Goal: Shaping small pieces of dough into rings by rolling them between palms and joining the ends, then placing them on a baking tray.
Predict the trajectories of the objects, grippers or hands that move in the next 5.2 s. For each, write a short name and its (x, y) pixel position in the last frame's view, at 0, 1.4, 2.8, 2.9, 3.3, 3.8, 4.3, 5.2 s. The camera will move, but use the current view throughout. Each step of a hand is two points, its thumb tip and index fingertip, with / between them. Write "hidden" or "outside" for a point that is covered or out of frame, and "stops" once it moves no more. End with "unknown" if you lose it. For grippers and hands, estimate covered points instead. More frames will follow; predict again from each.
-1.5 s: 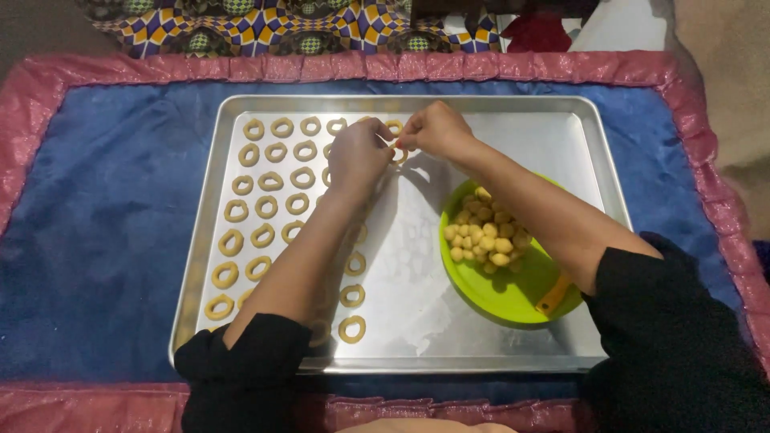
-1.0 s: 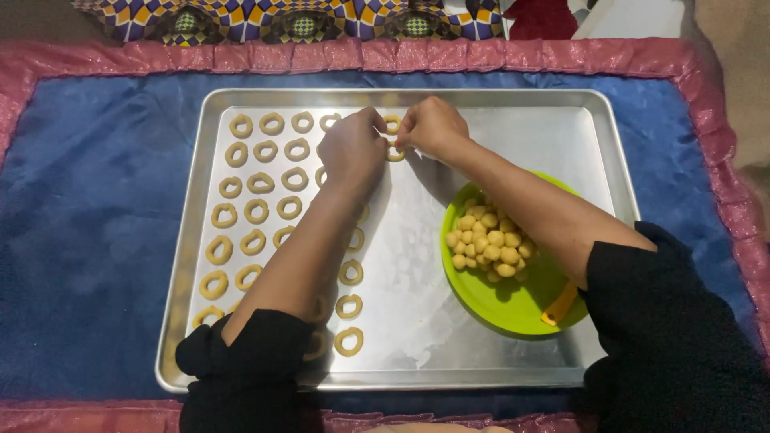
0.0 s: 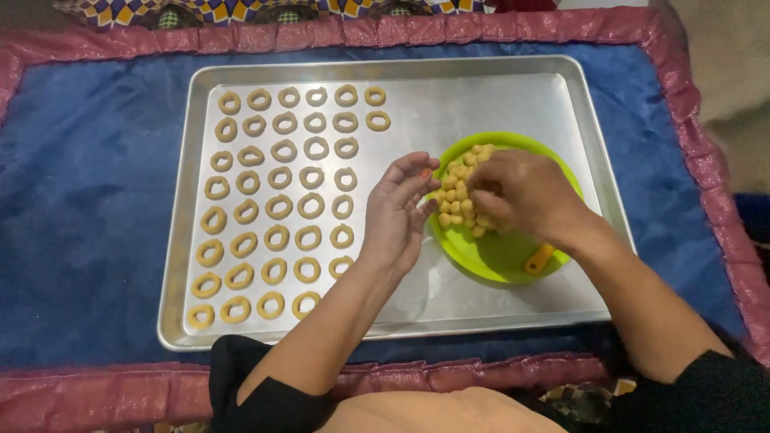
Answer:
yellow dough piece: (472, 192) (421, 221) (436, 212) (442, 216) (437, 219) (430, 223) (431, 227) (431, 233)
left hand: (430, 174)/(425, 155) (346, 170)/(439, 131) (351, 159)/(459, 135) (356, 157)/(466, 138) (350, 161)/(450, 135) (354, 160)/(462, 138) (350, 160)/(447, 135) (361, 159)/(461, 145)
right hand: (473, 198)/(482, 187) (405, 286)/(416, 205) (411, 270)/(438, 166) (429, 264)/(459, 157) (399, 312)/(399, 217) (413, 263)/(435, 168) (391, 311)/(389, 225) (420, 268)/(434, 169)

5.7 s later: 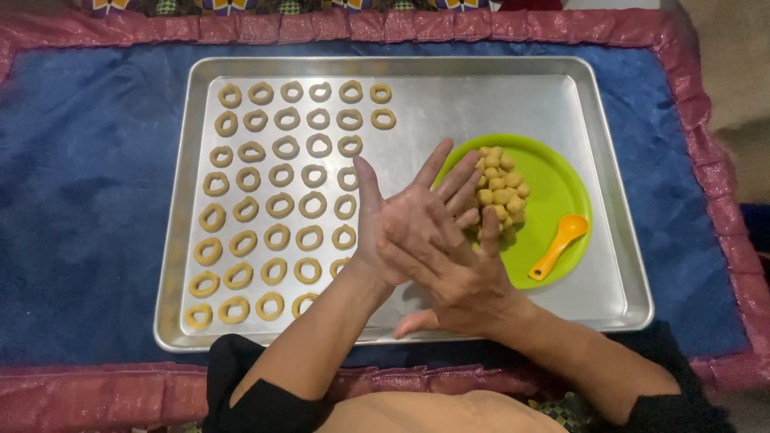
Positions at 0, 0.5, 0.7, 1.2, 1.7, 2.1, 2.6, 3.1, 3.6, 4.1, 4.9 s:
yellow dough piece: (411, 233) (394, 231) (388, 231) (405, 232) (422, 234) (424, 233) (426, 231) (428, 230) (432, 230) (471, 193) (455, 193)
left hand: (354, 156)/(449, 139) (353, 160)/(452, 140) (356, 155)/(451, 141) (354, 157)/(452, 140) (358, 156)/(462, 144) (362, 155)/(459, 140) (358, 154)/(461, 142) (353, 157)/(456, 136) (381, 167)/(471, 144) (462, 196)/(463, 190) (437, 177)/(432, 168)
right hand: (384, 329)/(380, 241) (393, 308)/(388, 222) (386, 322)/(381, 234) (390, 310)/(385, 224) (404, 293)/(411, 193) (388, 331)/(382, 238) (410, 277)/(423, 178) (389, 310)/(392, 221) (417, 233)/(418, 213) (484, 194)/(477, 162) (479, 179)/(477, 160)

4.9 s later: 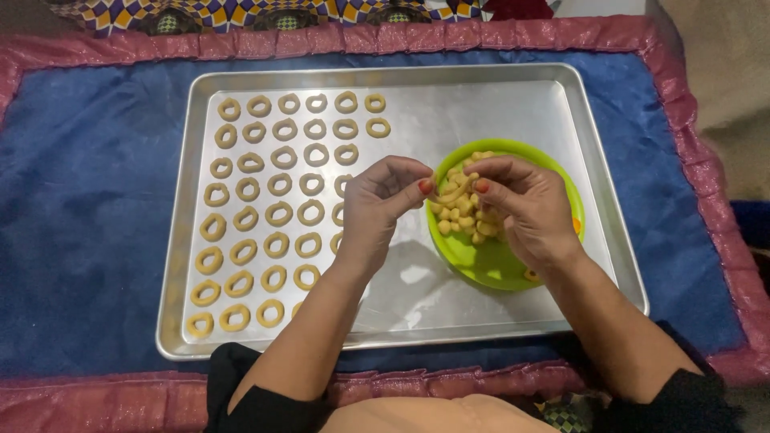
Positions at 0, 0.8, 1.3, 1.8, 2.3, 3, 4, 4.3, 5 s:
yellow dough piece: (451, 196) (428, 184) (379, 157) stops
left hand: (433, 181)/(429, 172) (420, 178)/(422, 167) (369, 161)/(367, 138) (368, 152)/(366, 135) (351, 118)/(350, 86) (342, 172)/(408, 141) (337, 179)/(432, 139) (345, 172)/(441, 142) (344, 172)/(440, 145)
right hand: (474, 183)/(473, 164) (423, 175)/(426, 163) (383, 145)/(385, 141) (377, 147)/(382, 145) (426, 150)/(418, 154) (389, 298)/(390, 236) (394, 285)/(423, 192) (404, 274)/(436, 176) (395, 290)/(415, 194)

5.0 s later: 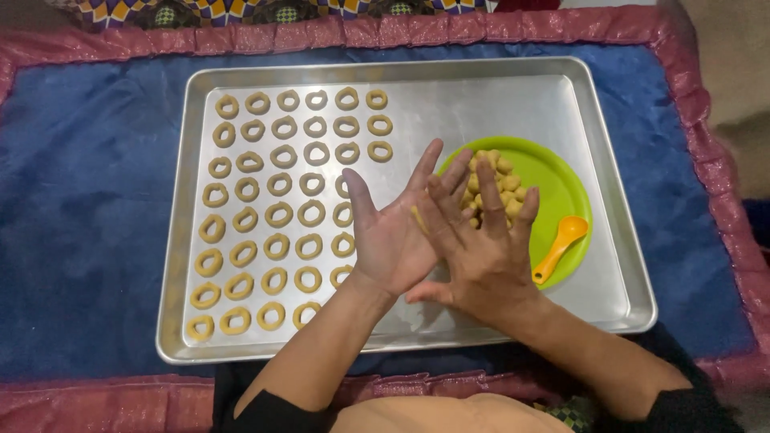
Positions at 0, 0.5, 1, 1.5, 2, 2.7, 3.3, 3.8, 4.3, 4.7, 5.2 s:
yellow dough piece: (420, 219) (423, 225) (425, 231) (425, 235) (425, 239) (426, 241) (424, 245) hidden hidden hidden (425, 233)
left hand: (345, 171)/(443, 143) (344, 170)/(441, 142) (352, 164)/(465, 148) (349, 163)/(444, 140) (352, 166)/(460, 149) (353, 164)/(464, 151) (355, 164)/(462, 151) (353, 164)/(453, 146) (355, 165)/(460, 148) (353, 165)/(460, 147) (354, 164)/(466, 148)
right hand: (397, 291)/(417, 194) (385, 312)/(393, 224) (412, 278)/(438, 174) (387, 331)/(386, 239) (413, 282)/(429, 179) (419, 288)/(428, 186) (411, 279)/(427, 181) (390, 320)/(384, 236) (395, 309)/(404, 211) (398, 320)/(398, 222) (407, 282)/(421, 188)

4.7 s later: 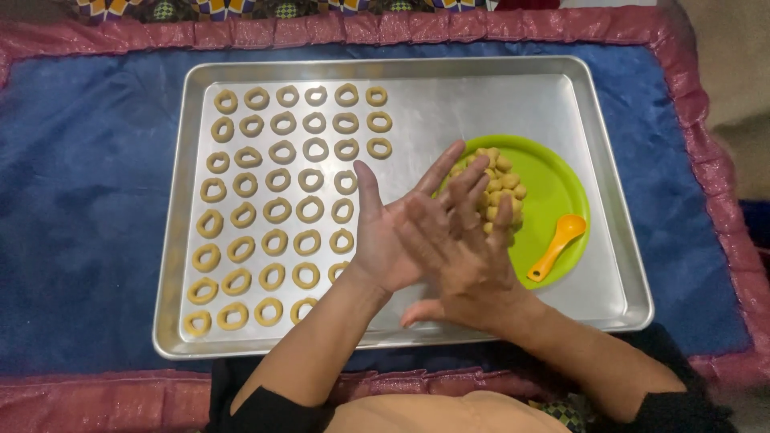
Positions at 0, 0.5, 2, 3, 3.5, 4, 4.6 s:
yellow dough piece: hidden (425, 231) (461, 189) (437, 186) (380, 183) stops
left hand: (353, 162)/(461, 145) (354, 161)/(467, 146) (435, 182)/(429, 168) (425, 184)/(422, 158) (377, 181)/(365, 172) (357, 175)/(362, 166) (360, 158)/(362, 147)
right hand: (397, 317)/(398, 219) (406, 280)/(421, 186) (484, 185)/(477, 170) (434, 181)/(438, 171) (386, 169)/(391, 165) (388, 163)/(389, 163) (467, 207)/(465, 205)

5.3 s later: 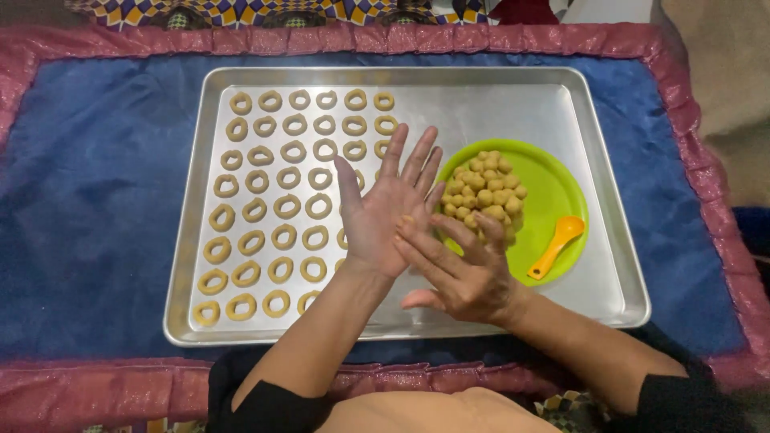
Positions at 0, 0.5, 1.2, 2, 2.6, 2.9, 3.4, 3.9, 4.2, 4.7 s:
left hand: (329, 159)/(405, 120) (339, 164)/(429, 129) (348, 163)/(441, 138) (353, 164)/(448, 145) (353, 161)/(447, 143) (350, 160)/(449, 141) (357, 163)/(454, 148) (356, 159)/(448, 144) (351, 161)/(442, 143) (357, 157)/(453, 144)
right hand: (400, 301)/(398, 243) (398, 326)/(389, 236) (391, 316)/(387, 229) (394, 347)/(379, 253) (383, 326)/(375, 240) (388, 304)/(387, 220) (400, 295)/(410, 199) (395, 337)/(374, 244) (385, 325)/(378, 239) (396, 292)/(411, 194)

